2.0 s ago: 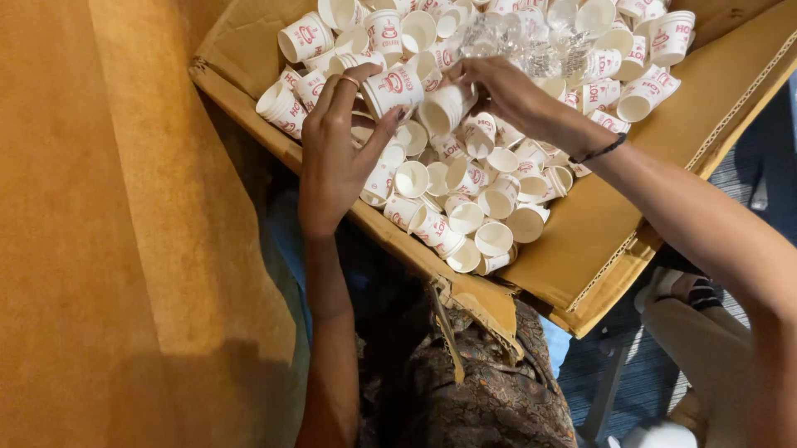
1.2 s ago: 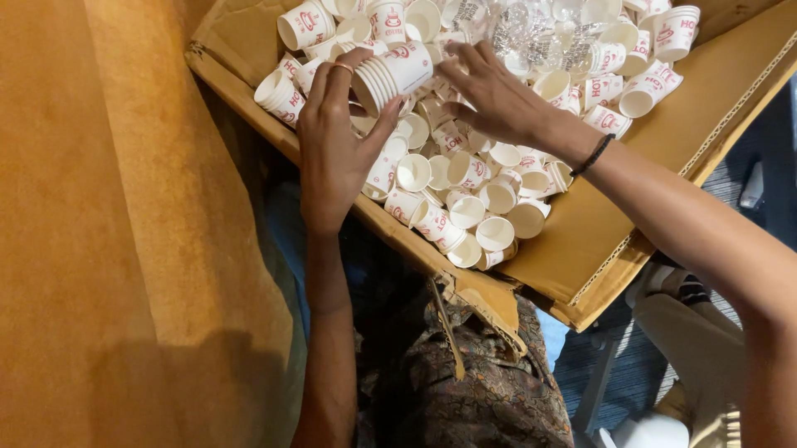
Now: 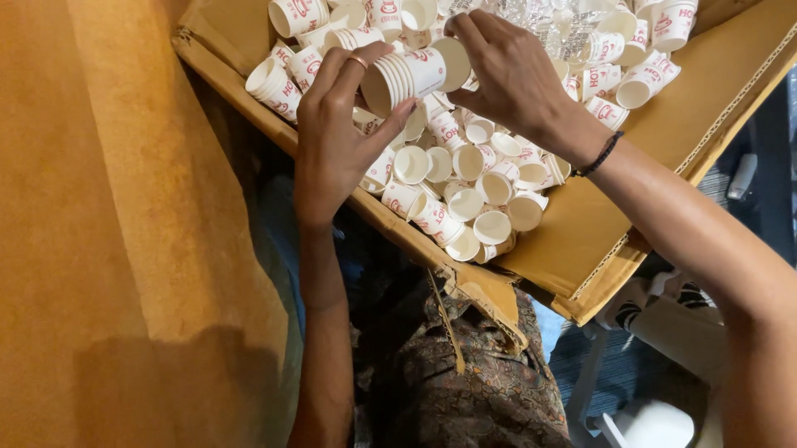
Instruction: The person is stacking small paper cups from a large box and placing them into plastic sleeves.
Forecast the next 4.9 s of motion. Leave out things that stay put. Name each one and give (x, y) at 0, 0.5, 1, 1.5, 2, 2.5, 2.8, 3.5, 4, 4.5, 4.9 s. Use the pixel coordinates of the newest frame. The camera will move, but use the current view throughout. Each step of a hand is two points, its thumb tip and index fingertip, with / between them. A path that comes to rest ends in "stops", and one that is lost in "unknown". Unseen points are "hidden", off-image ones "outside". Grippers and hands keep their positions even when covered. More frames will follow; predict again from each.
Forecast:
tall stack of paper cups: (403, 78) (412, 98) (409, 107) (396, 83) (396, 88) (414, 85) (385, 72) (427, 95) (409, 73) (421, 80) (406, 94)
small white paper cup: (452, 65) (444, 92) hidden hidden hidden hidden hidden hidden hidden hidden hidden
few nested paper cups: hidden hidden hidden (507, 71) (498, 36) (439, 69) hidden hidden hidden hidden hidden
left hand: (412, 101)/(385, 46) (424, 123)/(406, 53) (428, 136)/(408, 83) (410, 102)/(383, 49) (409, 113)/(386, 53) (422, 126)/(405, 56) (400, 102)/(368, 37) (431, 139)/(424, 68) (414, 104)/(392, 35) (422, 118)/(405, 47) (417, 139)/(403, 79)
right hand: (452, 92)/(458, 34) (445, 120)/(446, 64) (442, 130)/(446, 79) (503, 94)/(504, 64) (503, 33)/(484, 34) (449, 119)/(442, 66) (472, 122)/(449, 92) (480, 106)/(458, 36) (551, 79)/(524, 55) (483, 86)/(468, 32) (455, 112)/(436, 52)

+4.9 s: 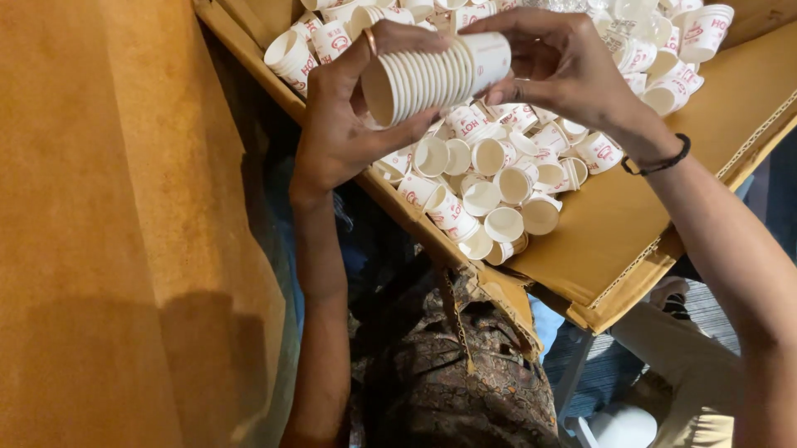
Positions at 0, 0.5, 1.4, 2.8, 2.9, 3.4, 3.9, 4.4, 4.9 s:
tall stack of paper cups: (436, 77) (407, 41) (448, 80) (444, 72) (437, 75) (444, 69) (433, 63) (444, 75) (461, 97)
few nested paper cups: hidden hidden hidden (520, 13) (504, 26) (485, 25) hidden hidden hidden
left hand: (446, 124)/(441, 59) (418, 77)/(393, 16) (452, 174)/(464, 40) (439, 108)/(446, 31) (442, 110)/(448, 24) (439, 130)/(448, 26) (429, 104)/(418, 11) (444, 119)/(435, 26) (444, 154)/(456, 45)
right hand: (482, 100)/(467, 37) (455, 130)/(459, 105) (488, 88)/(486, 29) (518, 55)/outside (515, 69)/(520, 8) (508, 45)/outside (493, 103)/(497, 73) (509, 65)/outside (511, 79)/outside

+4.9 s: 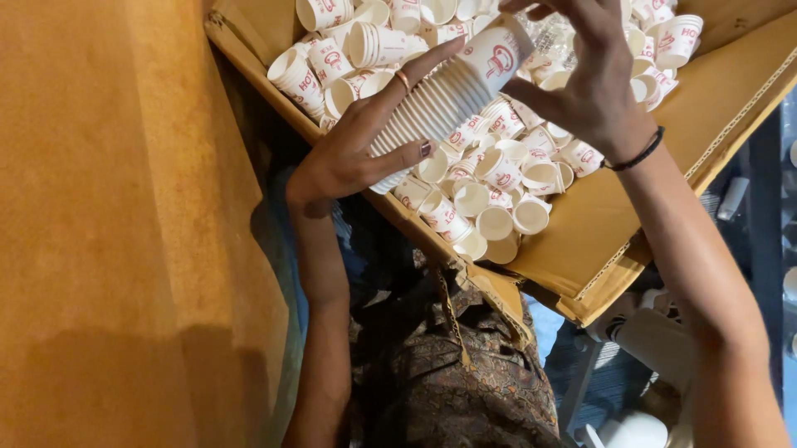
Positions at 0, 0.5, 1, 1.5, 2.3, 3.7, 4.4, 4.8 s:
tall stack of paper cups: (446, 102) (542, 208) (642, 355) (614, 350) (615, 350) (587, 306) (575, 270) (569, 266)
clear plastic sleeve: (554, 44) (554, 44) (526, 18) (547, 58) (600, 158) (626, 265) (608, 302) (609, 295)
left hand: (432, 155)/(437, 54) (523, 237)/(509, 133) outside unknown
right hand: (495, 84)/(557, 5) (480, 305)/(561, 179) (669, 324)/(627, 285) (633, 342)/(631, 321) (610, 345)/(631, 295) (578, 355)/(627, 338) (562, 328)/(590, 311) (591, 398)/(594, 372)

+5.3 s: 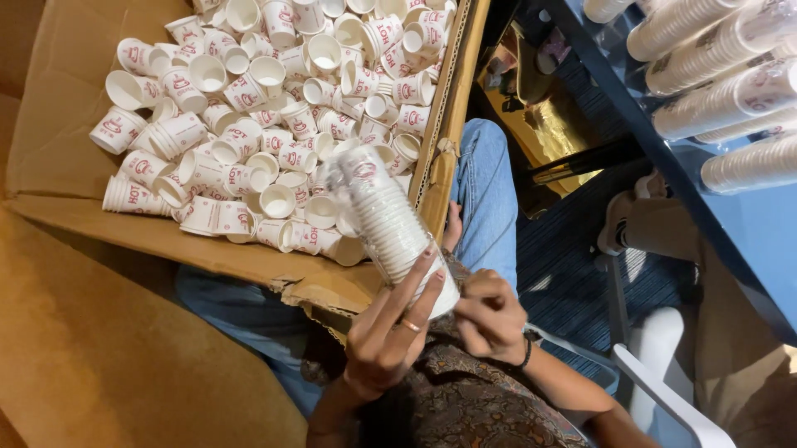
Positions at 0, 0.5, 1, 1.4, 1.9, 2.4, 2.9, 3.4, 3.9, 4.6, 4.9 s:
tall stack of paper cups: (396, 230) (709, 209) (771, 210) hidden hidden hidden hidden hidden hidden hidden hidden
clear plastic sleeve: (392, 227) (709, 209) (771, 210) hidden hidden hidden hidden hidden hidden hidden hidden
stack of paper cups printed HOT: hidden hidden hidden hidden hidden hidden hidden hidden (210, 162) (216, 154) (221, 149)
left hand: (431, 296)/(436, 275) (427, 351)/(437, 350) outside/(261, 425) (360, 335)/(354, 339) (316, 172)/(309, 176) (312, 167)/(304, 165) (321, 178)/(295, 157) (291, 151)/(247, 120) (227, 142)/(197, 144) (235, 146)/(184, 140) (239, 147)/(181, 141)
right hand: (458, 313)/(456, 299) (669, 226)/(657, 193) (777, 202)/(794, 206) (717, 192)/(721, 182) (393, 63)/(380, 65) (405, 95)/(388, 79) (359, 102)/(322, 93) (330, 123)/(342, 115) (325, 215)/(286, 184) (297, 183)/(255, 118) (273, 152)/(262, 122)

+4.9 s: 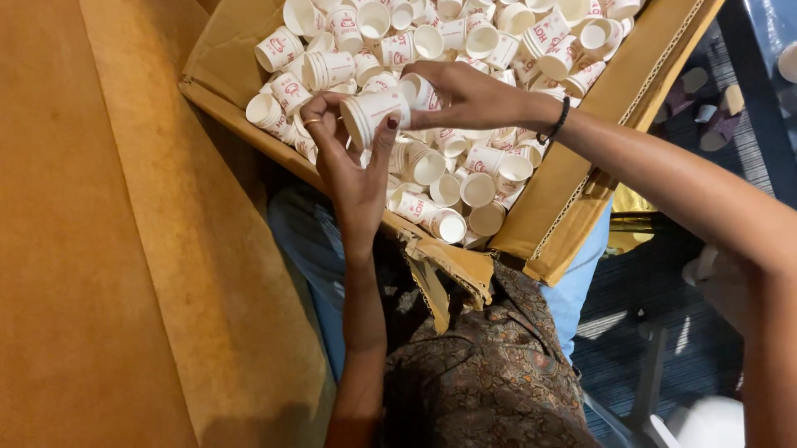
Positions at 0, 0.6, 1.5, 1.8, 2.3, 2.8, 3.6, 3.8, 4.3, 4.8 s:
stack of paper cups printed HOT: (375, 116) (398, 112) (385, 115) (388, 114) (391, 111) (398, 125) (402, 127) (404, 125) (402, 117) (408, 129)
few nested paper cups: hidden hidden (416, 66) (394, 96) hidden hidden hidden hidden hidden hidden
few nested paper cups: hidden hidden hidden hidden hidden hidden hidden (468, 101) (413, 90) hidden
left hand: (393, 120)/(341, 96) (422, 130)/(362, 73) (404, 122)/(361, 83) (410, 126)/(370, 83) (408, 124)/(371, 93) (434, 129)/(384, 95) (419, 135)/(385, 100) (421, 134)/(386, 99) (417, 135)/(376, 76) (404, 115)/(404, 111)
right hand: (409, 133)/(404, 97) (399, 105)/(385, 49) (428, 42)/(419, 50) (409, 86)/(387, 84) (448, 140)/(440, 122) (421, 129)/(408, 108) (487, 116)/(479, 101) (492, 117)/(460, 82) (434, 114)/(384, 56) (455, 98)/(437, 69)

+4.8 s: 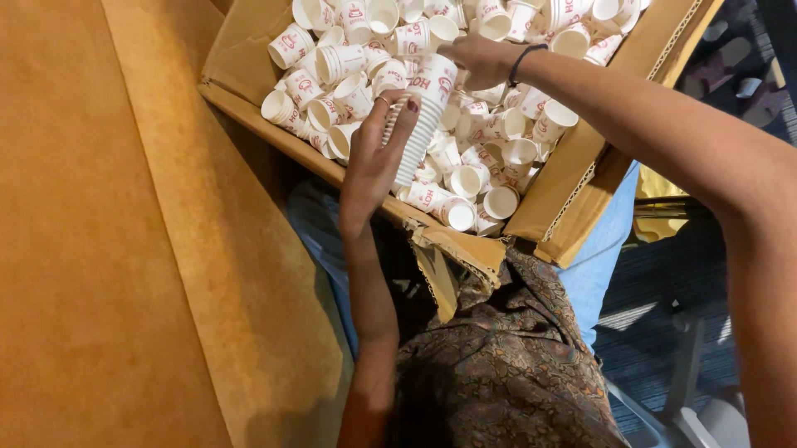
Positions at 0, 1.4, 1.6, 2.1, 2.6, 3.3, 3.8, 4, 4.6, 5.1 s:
stack of paper cups printed HOT: (417, 118) (393, 109) (382, 98) (393, 112) (398, 128) (367, 98) (375, 93) (373, 100) (481, 176) (458, 116)
few nested paper cups: hidden (400, 11) (385, 43) hidden hidden hidden hidden hidden hidden hidden
small white paper cup: hidden hidden hidden hidden (409, 38) (367, 42) hidden hidden hidden hidden
left hand: (414, 103)/(413, 100) (385, 97)/(381, 80) (372, 97)/(332, 43) (390, 105)/(385, 77) (406, 106)/(377, 67) (370, 94)/(347, 55) (382, 82)/(364, 52) (383, 90)/(363, 58) (471, 202)/(472, 145) (463, 150)/(442, 83)
right hand: (466, 88)/(447, 58) (418, 4)/(391, 30) (403, 52)/(400, 72) (430, 27)/(433, 20) (420, 37)/(413, 31) (453, 110)/(445, 111) (444, 137)/(433, 132) (437, 139)/(428, 139) (434, 133)/(434, 131) (432, 129)/(432, 122)

